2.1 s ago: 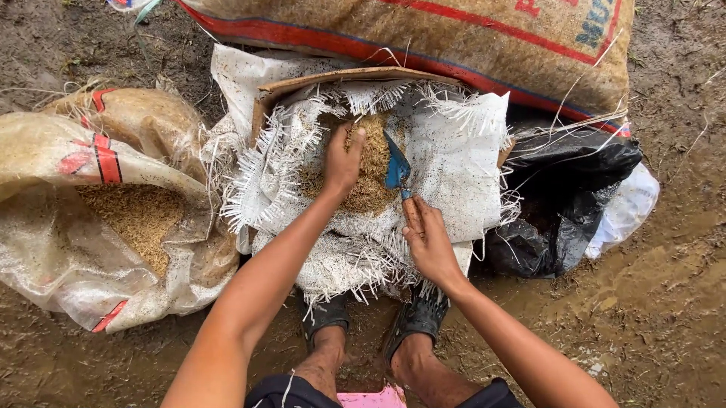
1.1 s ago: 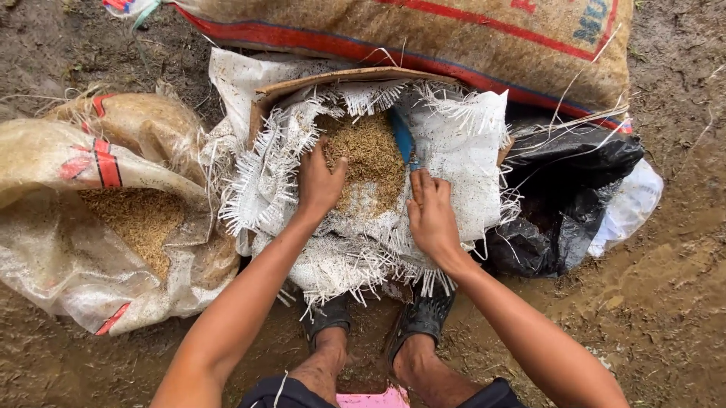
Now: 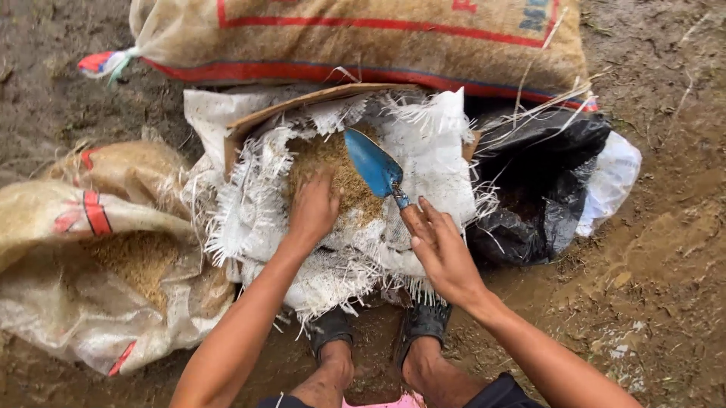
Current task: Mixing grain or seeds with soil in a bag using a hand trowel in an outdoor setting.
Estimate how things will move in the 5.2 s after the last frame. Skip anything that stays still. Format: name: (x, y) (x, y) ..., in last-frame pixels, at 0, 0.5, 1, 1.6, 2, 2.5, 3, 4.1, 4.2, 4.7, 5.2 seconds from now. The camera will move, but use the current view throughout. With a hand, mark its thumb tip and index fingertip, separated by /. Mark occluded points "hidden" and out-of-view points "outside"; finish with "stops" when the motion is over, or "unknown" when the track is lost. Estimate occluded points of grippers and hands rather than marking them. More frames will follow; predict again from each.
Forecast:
blue hand trowel with wooden handle: (389, 184) (583, 208) (579, 237) (561, 217) (585, 225) (596, 178) (587, 167) (537, 208) (538, 208) (561, 214) (601, 227)
black plastic bag of soil: (531, 185) (531, 185) (531, 177) (540, 175) (530, 176) (531, 174) (532, 170) (527, 183) stops
left hand: (345, 192)/(337, 170) (512, 174)/(502, 178) (525, 241)/(509, 236) (519, 249)/(511, 253) (504, 239)/(504, 245) (540, 198)/(528, 180) (536, 156)/(520, 151) (520, 186)/(498, 184) (534, 186)/(506, 180) (579, 165)/(545, 156) (636, 183)/(592, 148)
right hand: (414, 241)/(421, 203) (584, 278)/(604, 250) (585, 282)/(594, 264) (593, 237)/(569, 227) (625, 246)/(603, 237) (611, 212)/(597, 195) (585, 195)/(586, 177) (544, 242)/(549, 228) (549, 237)/(552, 224) (575, 257)/(580, 240) (618, 289)/(625, 266)

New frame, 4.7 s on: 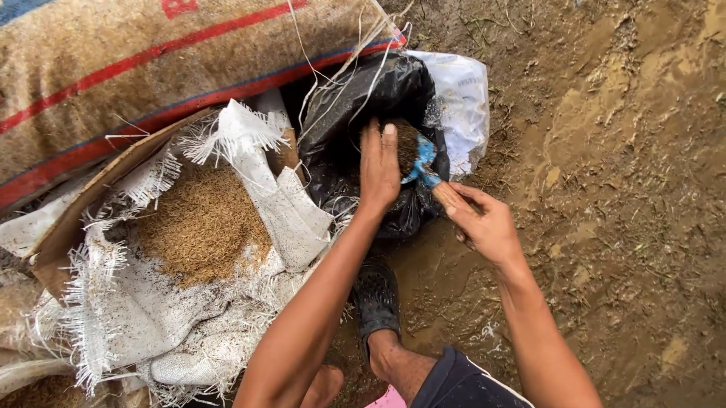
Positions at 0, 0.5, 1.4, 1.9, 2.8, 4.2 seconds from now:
blue hand trowel with wooden handle: (423, 170) (444, 180) (175, 313) (183, 304) (183, 285) (477, 229)
left hand: (388, 127)/(375, 121) (401, 148)/(375, 112) (76, 324)/(91, 291) (105, 302)/(119, 277) (226, 289)/(213, 263) (309, 367)/(303, 354)
right hand: (450, 209)/(454, 187) (479, 241)/(484, 208) (226, 342)/(225, 301) (228, 332)/(226, 293) (242, 319)/(226, 286) (494, 288)/(509, 256)

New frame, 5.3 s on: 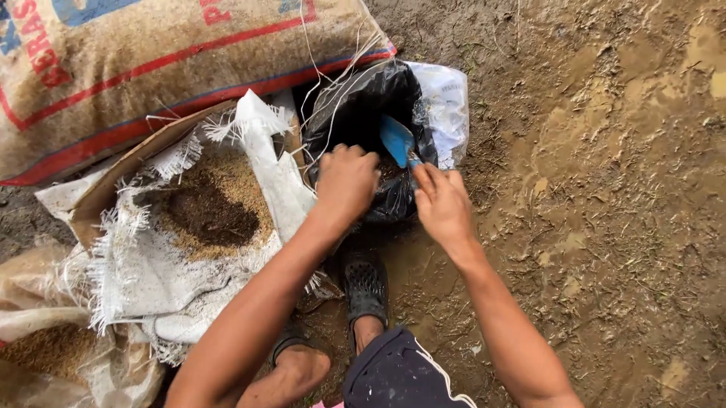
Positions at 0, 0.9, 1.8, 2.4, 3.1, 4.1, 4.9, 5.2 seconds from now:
blue hand trowel with wooden handle: (406, 152) (378, 180) (402, 138) (396, 154) (398, 155) (418, 170) (256, 235) (221, 255)
left hand: (377, 176)/(372, 168) (370, 196)/(358, 200) (368, 174)/(366, 176) (375, 148)/(368, 157) (382, 130)/(374, 135) (368, 127)/(365, 120) (143, 242)/(168, 215) (141, 255)/(161, 233)
right hand: (416, 197)/(424, 172) (406, 187)/(391, 181) (408, 170)/(416, 150) (402, 182)/(412, 167) (411, 180)/(415, 168) (440, 204)/(442, 188) (292, 265)/(292, 241) (250, 281)/(254, 255)

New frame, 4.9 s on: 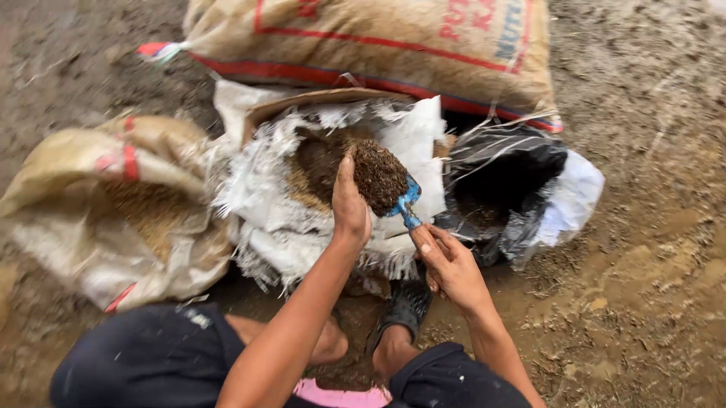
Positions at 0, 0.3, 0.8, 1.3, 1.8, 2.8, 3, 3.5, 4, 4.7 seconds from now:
blue hand trowel with wooden handle: (404, 206) (361, 206) (355, 199) (363, 186) (384, 181) (513, 207) (547, 239) (540, 213) (532, 202) hidden
black plastic bag of soil: (503, 193) (503, 193) (503, 193) (503, 193) (503, 193) (503, 193) (503, 193) (515, 178) (526, 178) (517, 176)
left hand: (345, 164)/(350, 154) (296, 171)/(306, 163) (298, 160)/(307, 158) (301, 155)/(311, 152) (319, 168)/(311, 161) (503, 159)/(490, 138) (524, 193)/(513, 179) (533, 150)/(507, 153) (535, 150)/(514, 155) (517, 144)/(511, 151)
right hand: (425, 246)/(425, 227) (378, 239)/(383, 221) (370, 232)/(378, 213) (372, 225)/(382, 206) (387, 223)/(403, 202) (519, 266)/(529, 241) (551, 283)/(561, 266) (520, 241)/(543, 230) (517, 232)/(534, 217) (531, 216)/(546, 197)

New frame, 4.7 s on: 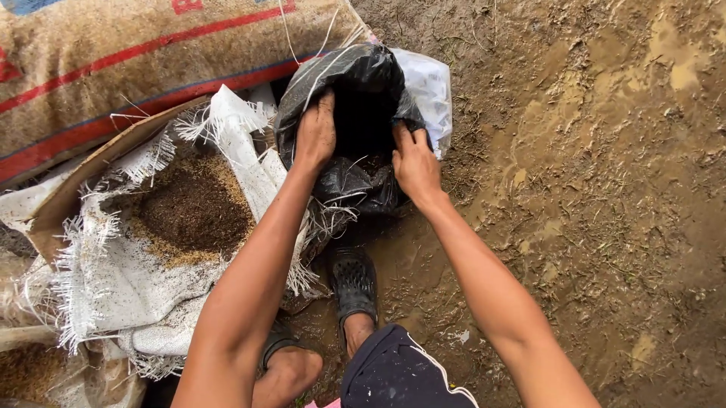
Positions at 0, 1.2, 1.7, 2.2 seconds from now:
blue hand trowel with wooden handle: hidden (360, 129) (350, 137) (363, 153)
left hand: (324, 98)/(334, 102) (303, 88)/(312, 83) (298, 90)/(308, 82) (305, 90)/(317, 107)
right hand: (394, 154)/(397, 126) (381, 167)/(370, 139) (380, 166)/(365, 150) (391, 181)/(380, 155)

